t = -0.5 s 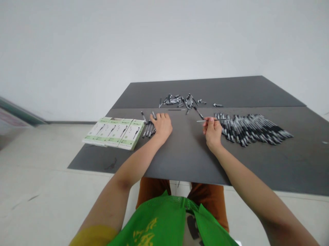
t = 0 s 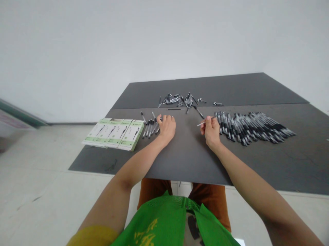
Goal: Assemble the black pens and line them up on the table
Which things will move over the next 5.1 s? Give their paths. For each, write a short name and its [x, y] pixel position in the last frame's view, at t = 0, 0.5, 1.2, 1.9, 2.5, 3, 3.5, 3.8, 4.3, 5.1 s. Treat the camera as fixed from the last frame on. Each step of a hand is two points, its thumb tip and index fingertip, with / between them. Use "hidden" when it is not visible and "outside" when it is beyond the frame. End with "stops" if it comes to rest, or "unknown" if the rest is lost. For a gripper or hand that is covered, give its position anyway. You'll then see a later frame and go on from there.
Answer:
black pen with clear barrel: [166, 120] [167, 119] [193, 129] [195, 127] [187, 126] [192, 128] [190, 123] [198, 122] [208, 120] [193, 130]
thin pen refill: [207, 121] [204, 121] [204, 127] [204, 127] [206, 125] [201, 123] [196, 119] hidden hidden hidden
left hand: [170, 123]/[174, 121] [171, 122]/[173, 121] [191, 133]/[193, 128] [190, 132]/[194, 128] [187, 128]/[190, 126] [191, 130]/[191, 129] [188, 127]/[184, 128] [193, 129]/[188, 125] [180, 129]/[185, 128] [168, 91]/[171, 92]
right hand: [209, 116]/[206, 122] [206, 117]/[204, 122] [206, 118]/[202, 126] [206, 120]/[203, 125] [202, 120]/[207, 123] [188, 132]/[190, 127] [188, 128]/[186, 126] [202, 120]/[197, 122] [207, 118]/[205, 119] [192, 126]/[193, 138]

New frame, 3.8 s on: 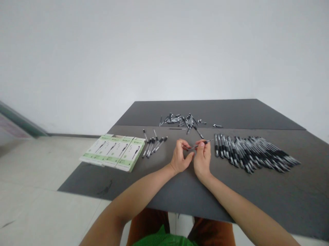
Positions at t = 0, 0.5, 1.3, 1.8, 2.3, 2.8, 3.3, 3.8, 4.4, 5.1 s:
black pen with clear barrel: [198, 145] [209, 143] [194, 152] [191, 154] [191, 152] [193, 148] [190, 155] [191, 156] [192, 155] [188, 159]
small metal pen tip: hidden hidden hidden hidden hidden [186, 134] [186, 155] [185, 156] stops
left hand: [194, 152]/[188, 148] [181, 151]/[185, 150] [170, 112]/[173, 113] [178, 114]/[176, 115] [181, 119]/[182, 119] [185, 133]/[186, 134] [184, 155]/[185, 155] [183, 156]/[185, 156] [184, 154]/[184, 159] [184, 160]/[183, 159]
right hand: [202, 144]/[198, 145] [207, 142]/[206, 142] [193, 148]/[194, 160] [192, 149]/[194, 159] [193, 148]/[194, 156] [196, 145]/[194, 152] [190, 151]/[193, 157] [192, 152]/[195, 158] [193, 152]/[197, 158] [187, 156]/[191, 161]

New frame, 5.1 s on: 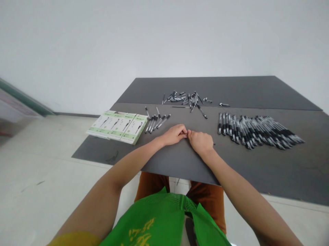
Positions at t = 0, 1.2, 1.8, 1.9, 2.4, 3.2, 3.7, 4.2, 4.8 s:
black pen with clear barrel: [190, 135] [192, 133] [191, 133] [191, 134] [191, 133] [213, 121] [215, 120] [207, 121] [214, 118]
left hand: [186, 136]/[185, 135] [187, 133]/[187, 133] [187, 133]/[186, 133] [187, 133]/[187, 133] [187, 131]/[189, 127] [173, 126]/[178, 127] [184, 101]/[187, 99] [182, 104]/[189, 104] [180, 102]/[183, 102]
right hand: [189, 132]/[193, 137] [192, 130]/[195, 137] [192, 130]/[194, 137] [192, 130]/[195, 137] [190, 131]/[192, 137] [213, 118]/[208, 121] [215, 116]/[212, 121] [204, 118]/[204, 123] [214, 115]/[210, 120]

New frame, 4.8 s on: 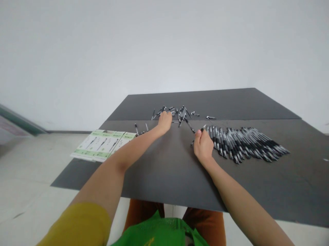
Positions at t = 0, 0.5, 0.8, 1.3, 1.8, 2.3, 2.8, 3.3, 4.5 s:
black pen with clear barrel: [200, 133] [184, 140] [179, 142] [178, 143] [184, 142] [185, 143] [200, 138] hidden hidden
black and clear pen cap: hidden [177, 131] [174, 136] [175, 140] [182, 137] hidden hidden hidden hidden
left hand: [168, 118]/[172, 118] [176, 128]/[178, 127] [175, 131]/[175, 131] [174, 130]/[173, 134] [181, 136]/[185, 136] [177, 132]/[179, 141] [187, 142]/[192, 145] [187, 145]/[193, 147] [186, 142]/[192, 145]
right hand: [200, 131]/[197, 135] [183, 142]/[183, 145] [179, 145]/[182, 147] [179, 146]/[182, 148] [185, 144]/[186, 147] [190, 141]/[191, 153] [204, 117]/[212, 116] [197, 123]/[205, 124] [181, 115]/[184, 114]

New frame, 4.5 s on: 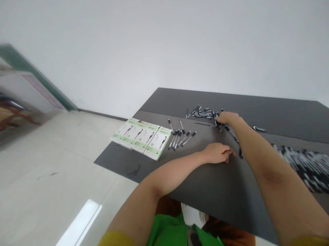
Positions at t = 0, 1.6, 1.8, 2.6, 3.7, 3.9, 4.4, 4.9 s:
black pen with clear barrel: [218, 121] [236, 137] [241, 139] [269, 153] [263, 165] [261, 165] [254, 162] [251, 155]
thin pen refill: [205, 124] [205, 124] [205, 124] [211, 128] [228, 155] [226, 154] [230, 146] [217, 137]
left hand: [230, 152]/[235, 156] [219, 137]/[220, 136] [201, 128]/[201, 123] [214, 131]/[217, 131] [235, 159]/[235, 163] [234, 160]/[235, 164] [231, 154]/[241, 147] [232, 149]/[239, 141]
right hand: [217, 119]/[220, 118] [232, 130]/[233, 138] unknown

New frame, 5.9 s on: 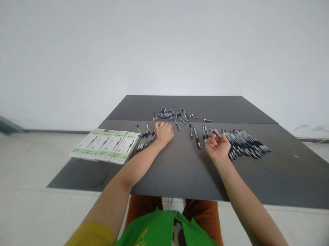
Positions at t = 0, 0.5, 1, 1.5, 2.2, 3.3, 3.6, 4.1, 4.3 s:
black pen with clear barrel: [217, 134] [224, 134] [234, 134] [217, 137] [203, 143] [206, 147] [204, 145] [200, 143] [201, 142]
left hand: [171, 129]/[172, 129] [173, 122]/[173, 120] [178, 116]/[177, 117] [197, 123]/[194, 123] [198, 148]/[195, 155] [190, 140]/[189, 150] [192, 145]/[188, 146] [190, 146]/[192, 140] [187, 145]/[189, 148]
right hand: [222, 130]/[217, 131] [226, 130]/[224, 132] [236, 130]/[235, 132] [220, 129]/[216, 136] [204, 134]/[199, 143] [194, 142]/[197, 148] [193, 140]/[197, 148] [194, 137]/[195, 143] [191, 139]/[194, 144]

